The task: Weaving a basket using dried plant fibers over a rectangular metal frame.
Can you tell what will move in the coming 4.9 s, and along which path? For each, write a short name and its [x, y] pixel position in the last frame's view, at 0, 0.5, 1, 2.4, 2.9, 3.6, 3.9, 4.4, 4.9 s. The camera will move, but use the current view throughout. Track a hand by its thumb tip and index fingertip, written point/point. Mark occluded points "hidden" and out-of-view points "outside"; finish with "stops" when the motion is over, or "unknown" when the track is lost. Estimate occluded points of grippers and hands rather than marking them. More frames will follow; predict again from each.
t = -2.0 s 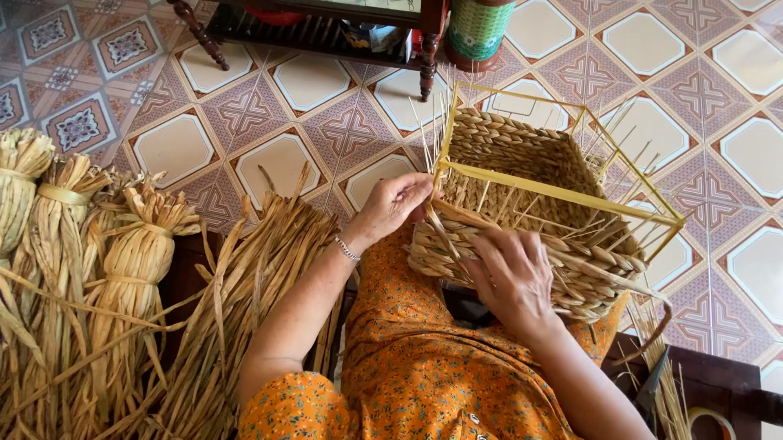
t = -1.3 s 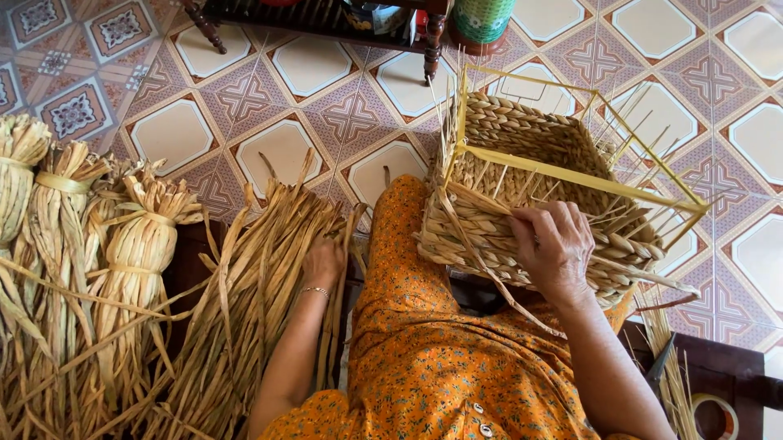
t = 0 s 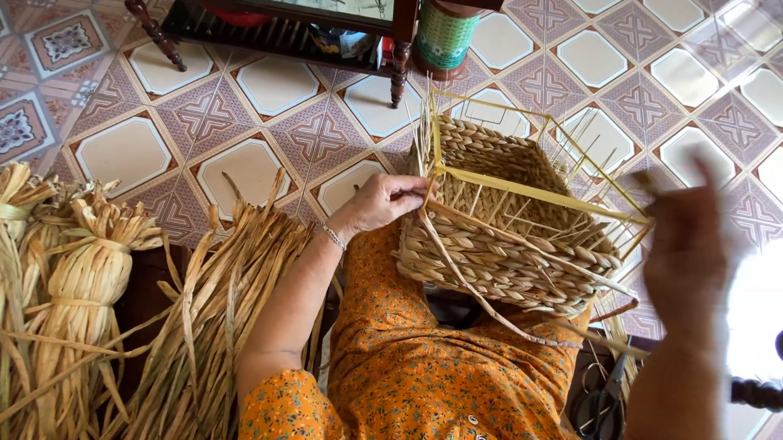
long dried fiber strand: [581, 332] [545, 271] [543, 279] [550, 234] [554, 252] [543, 279] [581, 297] [571, 263] [577, 270]
left hand: [422, 202]/[435, 189] [430, 197]/[441, 189] [430, 206]/[438, 203] [455, 229]/[449, 220] [445, 213]/[441, 216] [466, 213]/[459, 216] [447, 222]/[467, 215] [472, 238]/[477, 216] [462, 228]/[453, 230]
right hand: [668, 201]/[689, 165] [453, 206]/[457, 202] [438, 232]/[443, 224] [496, 209]/[509, 214] [483, 228]/[503, 229] [464, 273]/[480, 267] [488, 259]/[494, 250] [504, 230]/[513, 228] [483, 238]/[510, 242]

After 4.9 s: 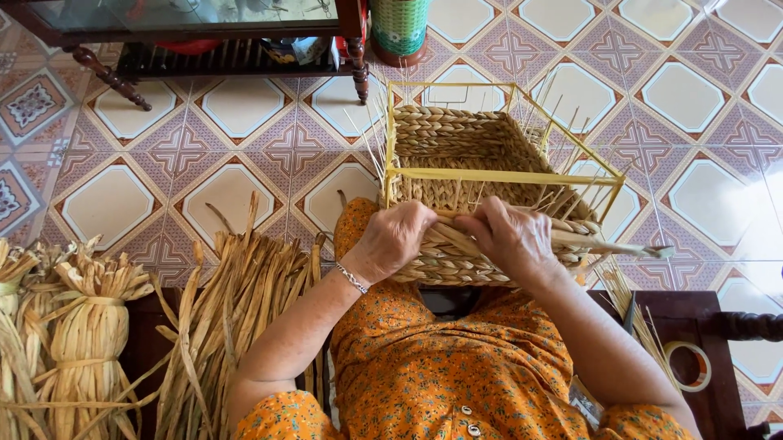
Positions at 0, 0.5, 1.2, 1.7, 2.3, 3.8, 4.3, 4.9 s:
long dried fiber strand: [557, 237] [560, 251] hidden hidden hidden [568, 253] [562, 241] [561, 244]
left hand: [434, 217]/[426, 220] [449, 200]/[448, 186] [464, 222]/[465, 201] [450, 219]/[446, 223] [464, 210]/[472, 204] [458, 214]/[463, 216] [470, 207]/[479, 191] [469, 218]/[477, 200]
right hand: [459, 222]/[486, 221] [488, 248]/[490, 227] [504, 211]/[505, 207] [472, 217]/[497, 218] [494, 264]/[503, 241] [489, 224]/[515, 226] [514, 285]/[526, 258] [607, 303]/[609, 296]

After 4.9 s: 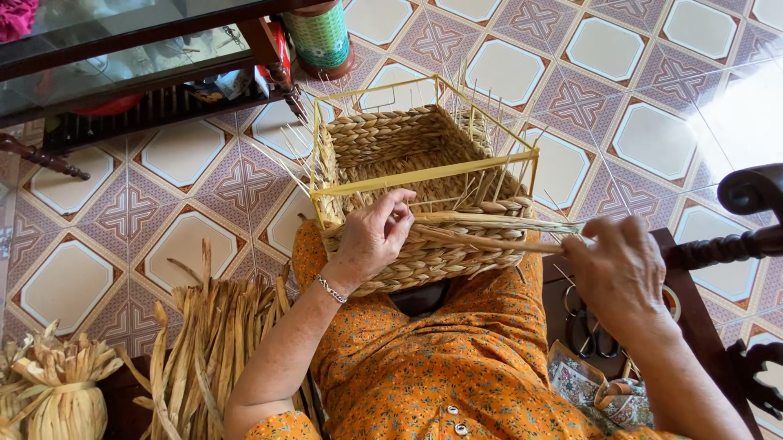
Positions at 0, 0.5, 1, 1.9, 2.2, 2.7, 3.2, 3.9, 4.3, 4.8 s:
left hand: [411, 217]/[412, 198] [415, 236]/[414, 226] [379, 133]/[377, 131] [413, 213]/[417, 214] [382, 185]/[374, 188] [357, 117]/[365, 128] [431, 210]/[405, 221] [458, 215]/[460, 217] [460, 215]/[469, 214] [457, 214]/[468, 216]
right hand: [565, 265]/[566, 258] [440, 241]/[433, 224] [437, 254]/[431, 228] [433, 242]/[428, 226] [422, 257]/[417, 234] [420, 245]/[412, 235] [421, 249]/[406, 229] [471, 235]/[472, 226] [484, 213]/[478, 190] [481, 223]/[481, 204]

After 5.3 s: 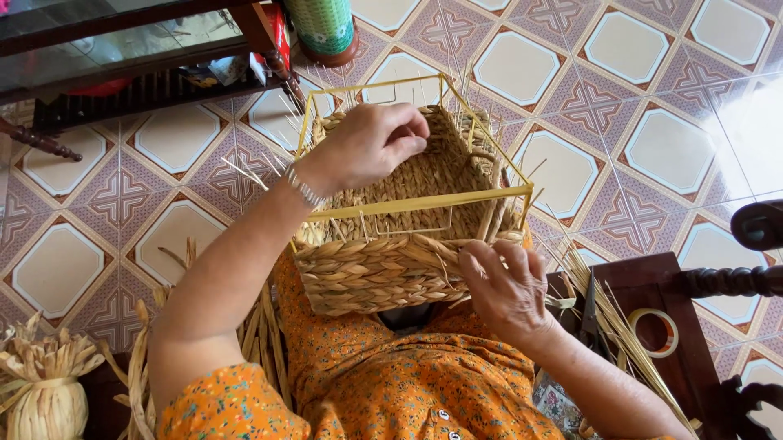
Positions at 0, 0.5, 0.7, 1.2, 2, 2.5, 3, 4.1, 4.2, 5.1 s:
left hand: [423, 144]/[422, 140] [389, 236]/[391, 219] [392, 230]/[395, 217] [388, 231]/[400, 219] [427, 216]/[427, 213] [403, 246]/[432, 207] [431, 227]/[430, 203] [453, 205]/[452, 188] [444, 213]/[459, 195] [451, 230]/[435, 229]
right hand: [470, 261]/[464, 252] [390, 208]/[410, 207] [423, 248]/[417, 243] [483, 287]/[490, 277] [440, 271]/[458, 242] [455, 251]/[463, 235] [463, 223]/[469, 213] [473, 247]/[475, 233] [480, 249]/[489, 238] [469, 211]/[497, 210]

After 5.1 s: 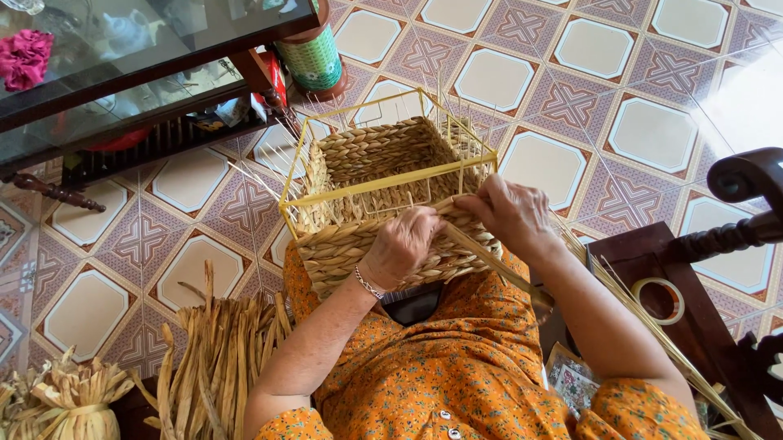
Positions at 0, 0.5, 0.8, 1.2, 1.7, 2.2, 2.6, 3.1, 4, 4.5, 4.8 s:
left hand: [444, 223]/[429, 223] [439, 191]/[446, 170] [448, 201]/[452, 191] [473, 234]/[459, 222] [451, 223]/[449, 227] [457, 200]/[463, 171] [468, 206]/[472, 198] [480, 240]/[474, 221] [460, 206]/[452, 210] [461, 203]/[453, 172] [435, 287]/[435, 287]
right hand: [460, 204]/[486, 200] [490, 220]/[502, 204] [499, 262]/[509, 252] [502, 197]/[518, 196] [473, 205]/[497, 189] [478, 260]/[500, 232] [487, 247]/[489, 234] [485, 215]/[495, 208] [478, 208]/[504, 202] [469, 212]/[481, 202] [470, 203]/[485, 202]

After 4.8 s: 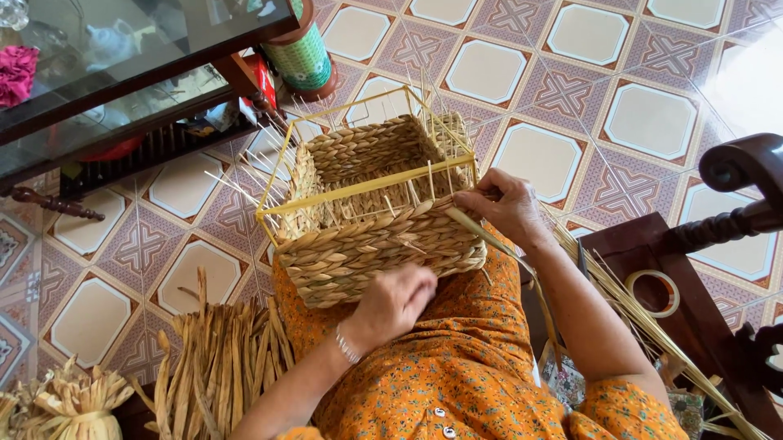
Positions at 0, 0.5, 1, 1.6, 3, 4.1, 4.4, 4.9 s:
woven basket on yellow metal frame: [377, 204] [377, 202] [369, 212] [362, 212] [366, 214] [284, 212] [272, 243] [321, 219]
left hand: [429, 284]/[429, 284] [414, 369]/[400, 365] [412, 361]/[404, 362] [443, 204]/[434, 181] [457, 205]/[453, 208] [276, 191]/[268, 225] [149, 258]/[143, 284] [163, 262]/[166, 285]
right hand: [461, 198]/[477, 196] [462, 191]/[481, 194] [450, 193]/[471, 200] [468, 215]/[470, 193] [480, 179]/[488, 175] [475, 162]/[462, 167] [399, 156]/[402, 159] [453, 154]/[453, 143]

